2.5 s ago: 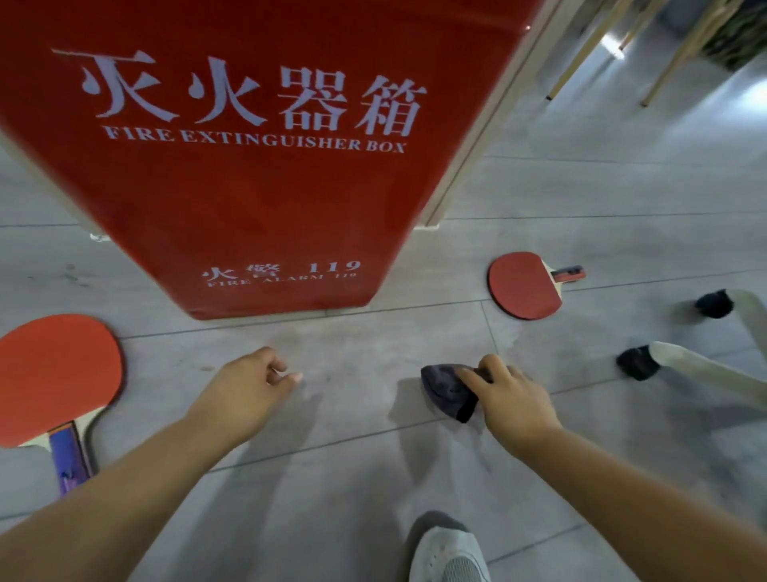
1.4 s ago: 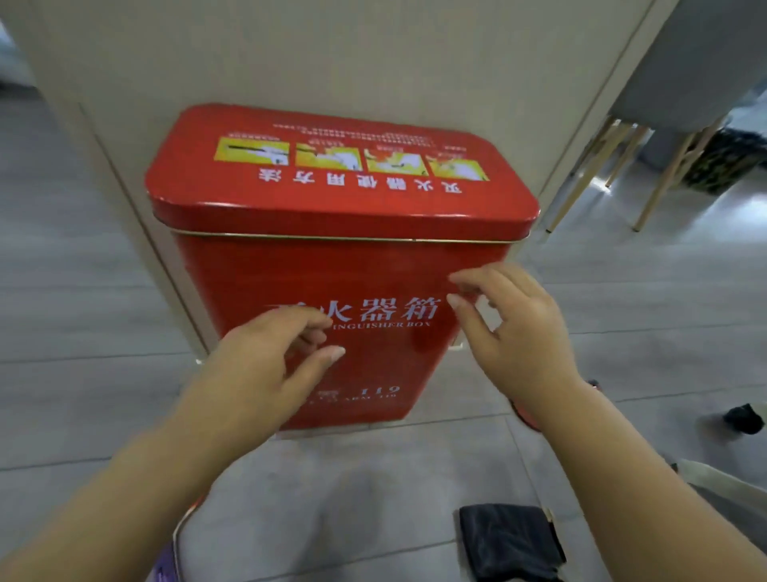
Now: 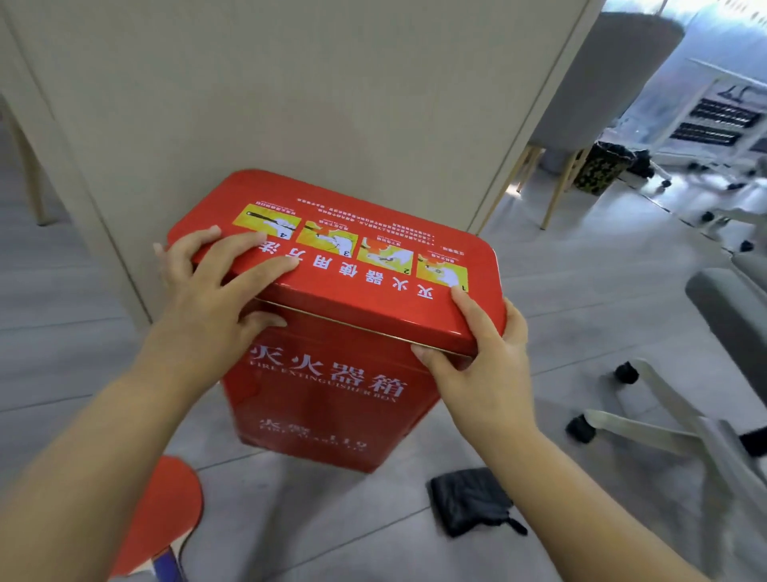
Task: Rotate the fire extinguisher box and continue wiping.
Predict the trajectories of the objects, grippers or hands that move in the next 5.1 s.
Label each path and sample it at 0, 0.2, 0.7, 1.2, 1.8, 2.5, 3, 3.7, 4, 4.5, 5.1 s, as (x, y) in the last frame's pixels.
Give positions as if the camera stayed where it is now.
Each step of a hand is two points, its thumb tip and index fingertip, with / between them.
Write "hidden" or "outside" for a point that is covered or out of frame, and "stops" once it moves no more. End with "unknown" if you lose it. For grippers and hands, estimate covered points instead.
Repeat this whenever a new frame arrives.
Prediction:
red fire extinguisher box: (336, 318) (333, 316) (329, 314) (319, 321) (351, 346) (329, 373) (328, 384) (315, 442) stops
dark gray rag: (471, 500) (471, 500) (471, 500) (471, 500) (471, 500) (471, 500) (471, 500) (471, 500) (471, 500) (466, 498) (443, 522)
left hand: (282, 309)/(283, 250) (287, 321)/(289, 252) (461, 361)/(418, 312) (501, 349)/(446, 290) (488, 441)/(429, 348) (392, 526)/(295, 407) (360, 537)/(269, 412) outside/(393, 580) (441, 568)/(425, 543) (447, 556)/(433, 535) (436, 576)/(418, 554)
right hand: (416, 345)/(456, 279) (444, 345)/(459, 281) (501, 263)/(474, 225) (479, 266)/(456, 241) (483, 323)/(472, 282) (461, 441)/(447, 343) (449, 464)/(437, 353) (482, 488)/(471, 468) (481, 518)/(472, 496) (460, 514)/(434, 483) (439, 528)/(422, 482)

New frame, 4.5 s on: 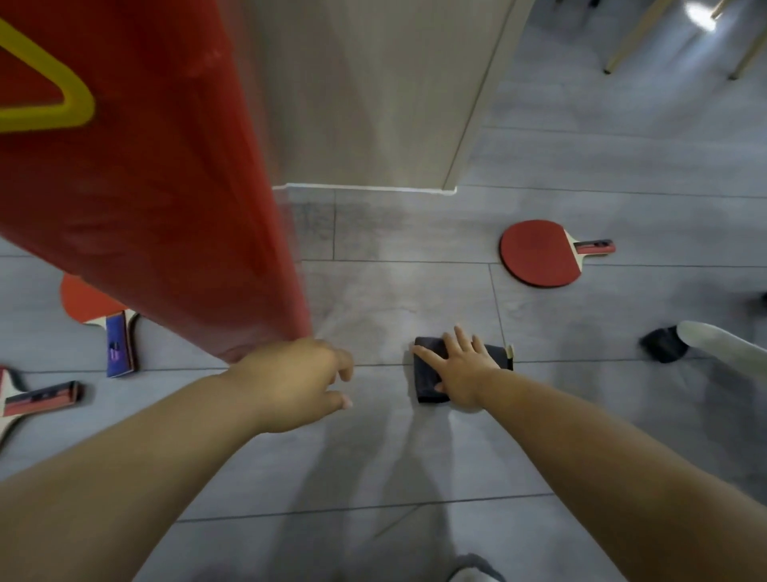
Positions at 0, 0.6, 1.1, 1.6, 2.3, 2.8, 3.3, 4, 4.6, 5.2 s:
red fire extinguisher box: (156, 168) (156, 168) (156, 168) (156, 168) (79, 5) (124, 38) (125, 18) (123, 23) (122, 50) (133, 52)
dark gray rag: (453, 368) (400, 374) (310, 381) (97, 286) outside outside outside outside outside (113, 113)
left hand: (360, 393)/(359, 369) (309, 396)/(306, 370) (173, 383)/(174, 358) outside unknown
right hand: (437, 380)/(416, 340) (388, 374)/(386, 323) (283, 366)/(289, 334) (69, 256)/(0, 137) unknown

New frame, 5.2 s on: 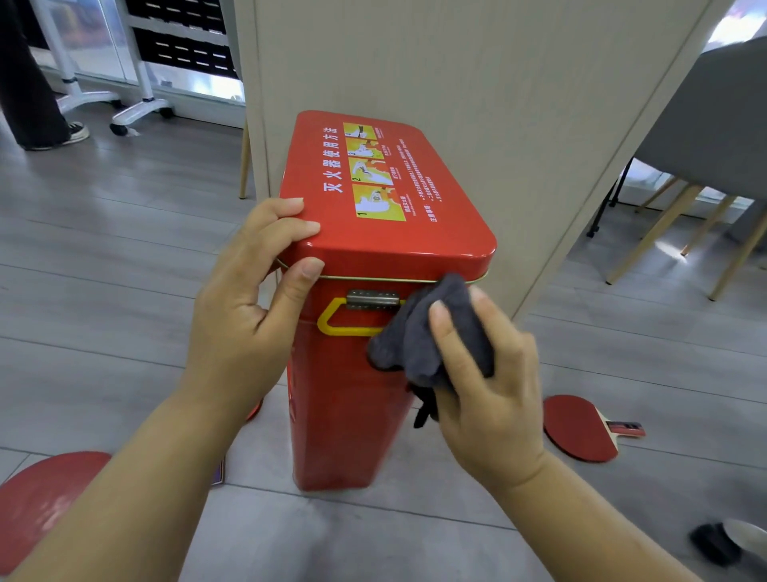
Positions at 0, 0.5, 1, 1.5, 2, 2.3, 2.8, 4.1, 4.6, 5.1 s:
red fire extinguisher box: (372, 282) (374, 286) (368, 282) (364, 278) (370, 291) (370, 291) (371, 293) (375, 307) (371, 317) (377, 331)
dark gray rag: (428, 338) (420, 369) (342, 368) (312, 370) (359, 417) (379, 385) (365, 453) (330, 468) (352, 482) (380, 451)
left hand: (308, 255)/(313, 226) (308, 258)/(310, 220) (303, 265)/(312, 218) (303, 292)/(292, 242) (298, 292)/(293, 249) (297, 295)/(286, 250) (299, 314)/(287, 267) (312, 376)/(290, 333) stops
right hand: (436, 342)/(445, 296) (432, 373)/(434, 332) (361, 365)/(336, 340) (321, 372)/(297, 348) (373, 412)/(337, 400) (380, 372)/(354, 364) (361, 456)/(331, 448) (314, 478)/(295, 466) (341, 496)/(316, 482) (365, 455)/(346, 447)

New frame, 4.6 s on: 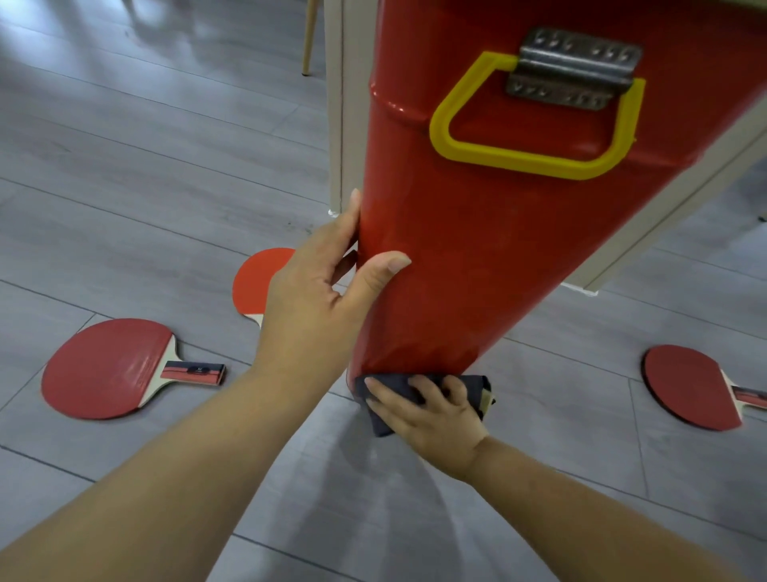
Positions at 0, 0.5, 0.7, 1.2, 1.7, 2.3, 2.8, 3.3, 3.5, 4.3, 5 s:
red fire extinguisher box: (509, 162) (516, 190) (499, 196) (491, 197) (490, 211) (480, 225) (480, 225) (480, 225) (480, 225) (493, 120) (545, 141)
dark gray rag: (419, 398) (480, 377) (449, 400) (392, 392) (430, 409) (564, 496) (658, 531) stops
left hand: (398, 248)/(366, 186) (396, 245)/(365, 195) (394, 246)/(367, 196) (398, 254)/(365, 200) (395, 263)/(360, 207) (445, 414)/(430, 390) (527, 464)/(517, 434) outside unknown
right hand: (402, 410)/(375, 390) (440, 372)/(421, 359) (430, 408)/(404, 396) (363, 394)/(346, 381) (404, 421)/(399, 407) (552, 508)/(529, 441) (596, 488)/(595, 471) (754, 201)/(751, 164) outside (683, 79)/outside outside

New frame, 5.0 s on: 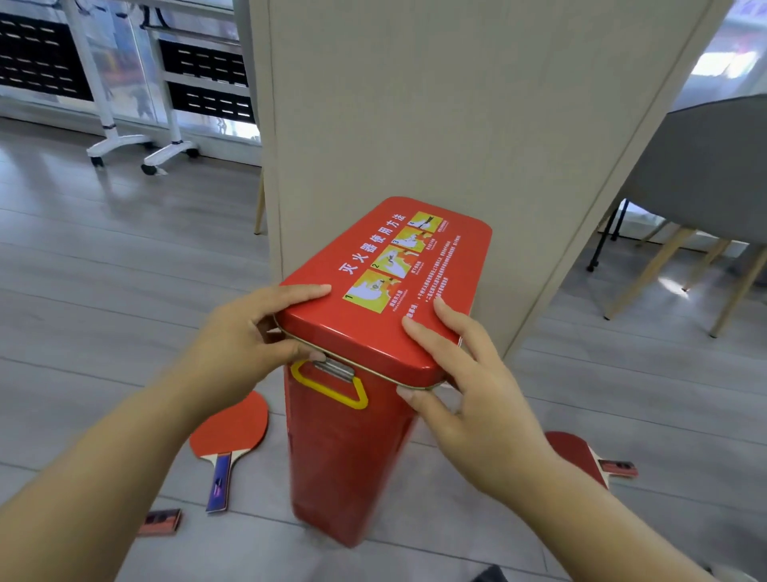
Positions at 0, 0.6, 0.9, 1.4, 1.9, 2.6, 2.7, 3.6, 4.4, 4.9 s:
red fire extinguisher box: (378, 354) (396, 339) (384, 336) (371, 338) (375, 344) (395, 339) (394, 338) (383, 349) stops
dark gray rag: (489, 575) (489, 575) (489, 575) (489, 575) (489, 575) (489, 575) (489, 575) (489, 575) outside (463, 516)
left hand: (320, 355)/(335, 288) (487, 410)/(387, 306) (459, 381)/(385, 310) (393, 381)/(344, 294) (334, 356)/(282, 277) (300, 303)/(278, 236) (301, 303)/(278, 236) (366, 579)/(358, 571) (374, 572)/(371, 559) (364, 468)/(351, 449)
right hand: (397, 388)/(399, 315) (498, 274)/(487, 256) (464, 228)/(451, 223) (469, 242)/(468, 229) (470, 289)/(481, 244) (478, 317)/(527, 276) (479, 318)/(526, 275) outside/(510, 579) outside (437, 497)/(451, 436)

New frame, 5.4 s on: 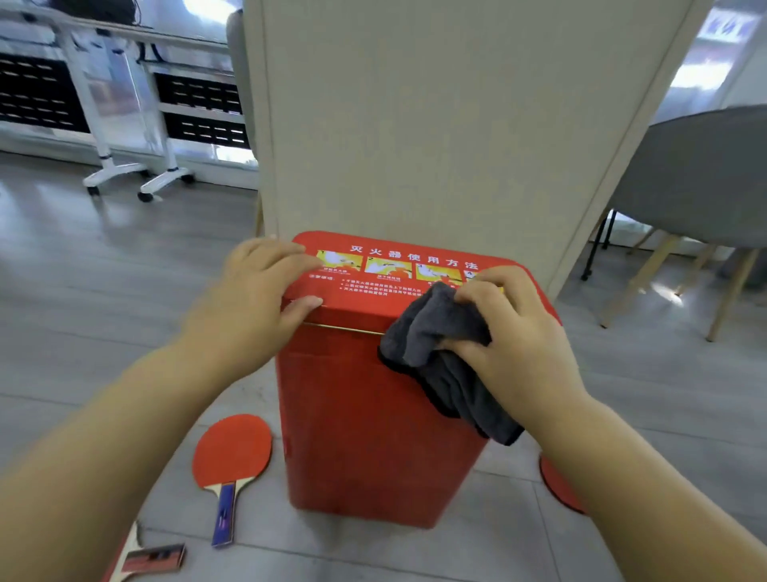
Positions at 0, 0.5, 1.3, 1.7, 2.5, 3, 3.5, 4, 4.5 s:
red fire extinguisher box: (383, 372) (386, 369) (403, 367) (397, 363) (393, 369) (407, 364) (409, 359) (398, 353) (400, 351)
dark gray rag: (443, 358) (399, 339) (304, 325) (398, 352) (503, 386) (331, 393) (359, 435) (443, 422) (468, 423)
left hand: (320, 295)/(315, 270) (296, 292)/(308, 279) (270, 279)/(298, 288) (288, 298)/(304, 288) (314, 331)/(319, 305) (297, 323)/(317, 304) (298, 336)/(305, 297) (323, 373)/(281, 323) (317, 373)/(281, 342)
right hand: (438, 333)/(458, 298) (431, 327)/(425, 292) (270, 341)/(260, 329) (374, 356)/(357, 346) (509, 368)/(516, 346) (301, 388)/(299, 357) (347, 425)/(325, 408) (465, 406)/(451, 388) (471, 410)/(509, 394)

